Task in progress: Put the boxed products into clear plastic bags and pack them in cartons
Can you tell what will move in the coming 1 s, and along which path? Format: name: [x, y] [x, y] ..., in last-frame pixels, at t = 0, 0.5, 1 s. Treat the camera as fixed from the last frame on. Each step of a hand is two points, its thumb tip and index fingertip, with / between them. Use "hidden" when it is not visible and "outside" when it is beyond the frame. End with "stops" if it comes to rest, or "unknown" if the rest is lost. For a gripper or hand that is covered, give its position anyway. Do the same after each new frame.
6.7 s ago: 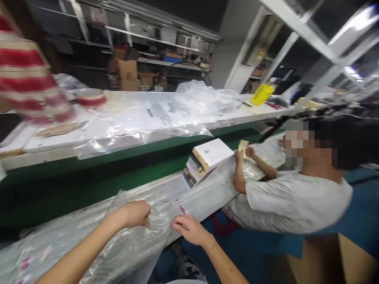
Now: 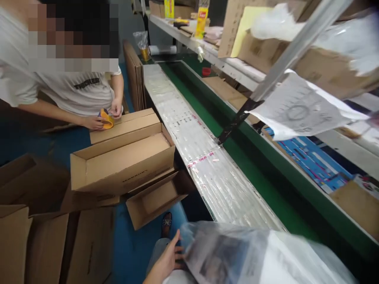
clear plastic bag: [261, 256] [179, 201] [188, 205]
white printed product box: [249, 256] [175, 197] [187, 200]
left hand: [180, 229]/[184, 239] [156, 179]/[154, 180] [170, 178]/[169, 178]

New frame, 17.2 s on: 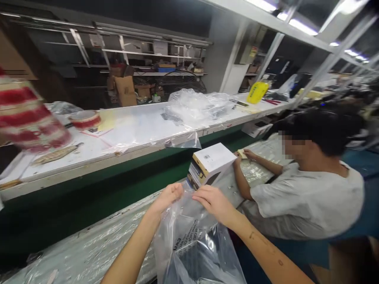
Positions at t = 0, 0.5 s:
clear plastic bag: [195, 245] [234, 211]
left hand: [184, 187]/[175, 196] [213, 190]/[208, 180]
right hand: [195, 200]/[190, 199] [234, 180]/[230, 183]

